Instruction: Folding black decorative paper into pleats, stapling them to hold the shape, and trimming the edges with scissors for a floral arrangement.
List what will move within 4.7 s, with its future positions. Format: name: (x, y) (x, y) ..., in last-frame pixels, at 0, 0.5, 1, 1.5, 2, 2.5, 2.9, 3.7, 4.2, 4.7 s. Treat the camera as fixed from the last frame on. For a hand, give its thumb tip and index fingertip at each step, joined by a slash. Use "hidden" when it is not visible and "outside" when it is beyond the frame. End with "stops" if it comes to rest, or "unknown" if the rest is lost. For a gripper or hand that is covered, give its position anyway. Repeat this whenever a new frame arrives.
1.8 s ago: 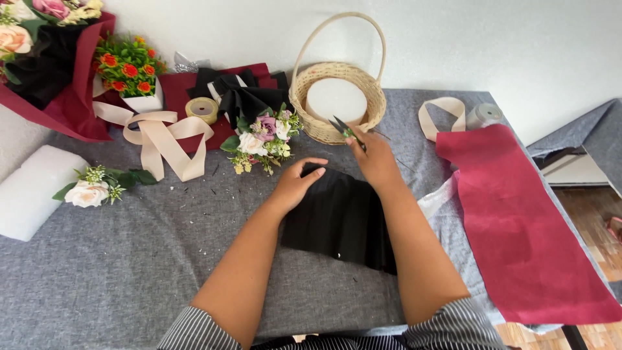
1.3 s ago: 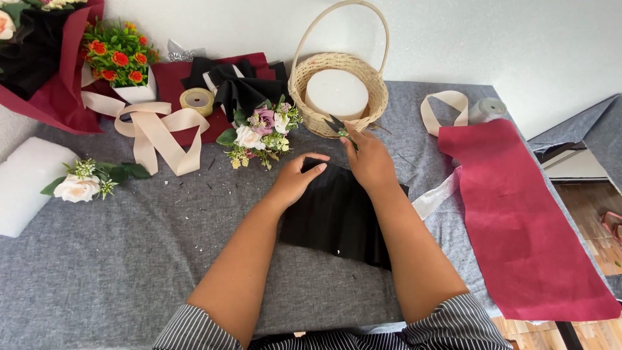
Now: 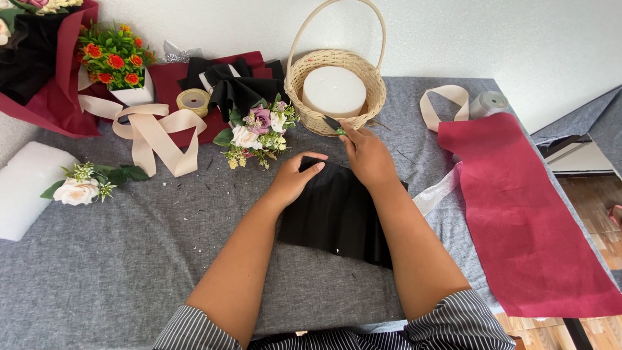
green-handled thread snips: (339, 129) (367, 117) (355, 129) (340, 133) (375, 135) (374, 138) (377, 137) (375, 138) (379, 133) (366, 134)
wicker basket with white foam insert: (335, 92) (335, 92) (335, 92) (335, 92) (335, 92) (335, 92) (335, 92) (335, 92) (335, 92) (371, 104)
pleated black paper sheet: (336, 212) (339, 213) (341, 212) (345, 210) stops
right hand: (342, 136)/(343, 123) (359, 128)/(375, 107) (357, 136)/(359, 123) (340, 141)/(345, 125) (374, 139)/(369, 123) (375, 144)/(372, 127) (376, 140)/(371, 126) (374, 141)/(370, 128) (373, 143)/(378, 119) (364, 143)/(372, 130)

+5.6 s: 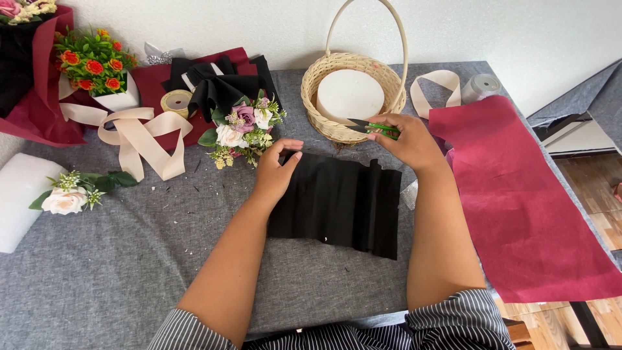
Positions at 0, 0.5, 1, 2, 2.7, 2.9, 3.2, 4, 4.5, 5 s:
green-handled thread snips: (370, 127) (376, 129) (432, 97) (424, 78) (359, 141) (352, 139) (350, 140) (350, 143) (345, 145) (350, 137)
wicker basket with white foam insert: (353, 97) (353, 97) (353, 97) (347, 102) (341, 97) stops
pleated black paper sheet: (333, 202) (337, 201) (348, 217) stops
left hand: (299, 153)/(302, 143) (305, 158)/(312, 152) (338, 159)/(344, 140) (340, 163)/(329, 128) (342, 171)/(334, 132) (341, 175)/(333, 132) stops
right hand: (370, 133)/(371, 124) (377, 134)/(370, 120) (437, 94)/(430, 80) (434, 81)/(416, 82) (362, 131)/(352, 144) (357, 133)/(344, 145) (356, 132)/(335, 142) (353, 136)/(343, 145) (350, 138)/(340, 146) (355, 132)/(341, 140)

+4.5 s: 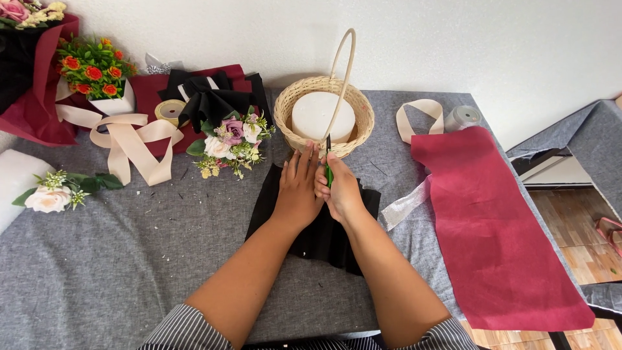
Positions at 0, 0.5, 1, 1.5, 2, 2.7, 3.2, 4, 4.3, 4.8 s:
green-handled thread snips: (328, 161) (332, 154) (336, 155) (332, 154) (321, 161) (329, 156) (314, 166) (320, 165) (321, 164) (318, 160)
left hand: (326, 189)/(318, 150) (326, 192)/(317, 149) (327, 191)/(317, 149) (329, 192)/(318, 148) (319, 176)/(314, 143) (336, 192)/(318, 146) (331, 181)/(315, 141) stops
right hand: (332, 155)/(323, 161) (336, 149)/(324, 156) (342, 149)/(328, 155) (335, 152)/(324, 158) (328, 154)/(312, 161) (336, 150)/(321, 155) (317, 157)/(307, 166) (323, 157)/(314, 165) (324, 156)/(315, 164) (317, 160)/(309, 168)

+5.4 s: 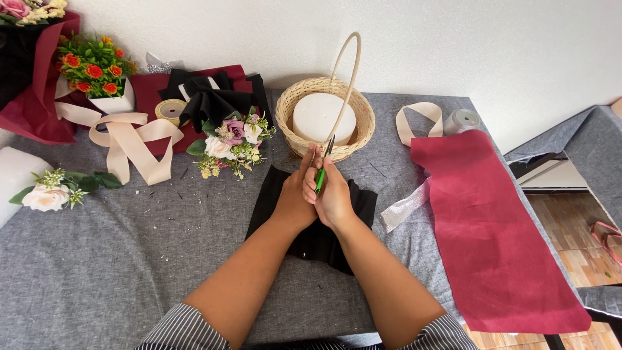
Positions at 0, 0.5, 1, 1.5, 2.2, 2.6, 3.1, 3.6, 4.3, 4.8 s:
green-handled thread snips: (324, 164) (326, 163) (326, 163) (325, 163) (398, 155) (391, 147) (386, 142) (393, 146) (389, 146) (385, 145)
left hand: (330, 182)/(321, 143) (322, 170)/(320, 139) (328, 174)/(326, 142) (327, 175)/(320, 138) (330, 193)/(322, 149) stops
right hand: (328, 158)/(318, 165) (331, 155)/(319, 162) (328, 156)/(320, 161) (326, 156)/(319, 162) (406, 146)/(397, 151) (374, 144)/(371, 149) (372, 148)/(371, 146) (378, 145)/(376, 142) (374, 143)/(370, 145) (368, 146)/(367, 145)

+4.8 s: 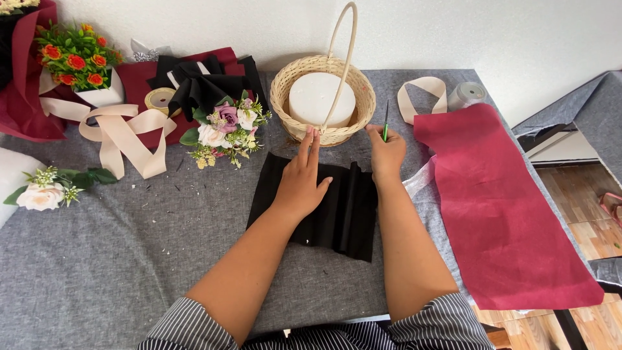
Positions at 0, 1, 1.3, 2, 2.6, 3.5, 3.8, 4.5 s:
green-handled thread snips: (386, 125) (388, 126) (384, 125) (384, 122) (392, 121) (370, 126) (390, 122) (384, 137)
right hand: (367, 128)/(367, 127) (375, 131)/(370, 127) (372, 127)/(365, 130) (367, 127)/(362, 131) (370, 123)/(367, 125) (353, 129)/(354, 129) (369, 122)/(368, 123) (398, 119)/(382, 122)

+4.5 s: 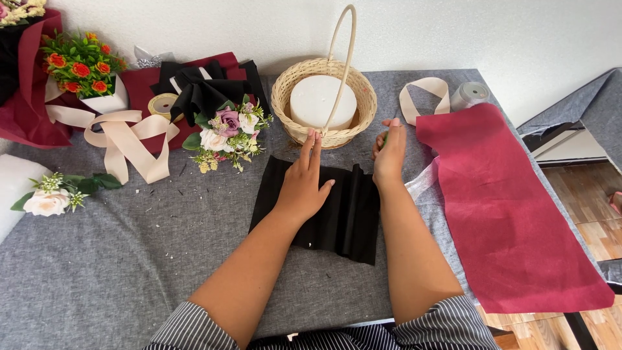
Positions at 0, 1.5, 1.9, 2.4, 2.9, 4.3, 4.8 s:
green-handled thread snips: (386, 138) (377, 120) (380, 122) (370, 125) (372, 126) (372, 126) (370, 135)
right hand: (399, 120)/(384, 123) (377, 125)/(368, 140) (381, 127)/(369, 142) (370, 132)/(357, 145) (374, 131)/(361, 142) (373, 129)/(362, 140) (377, 124)/(363, 135)

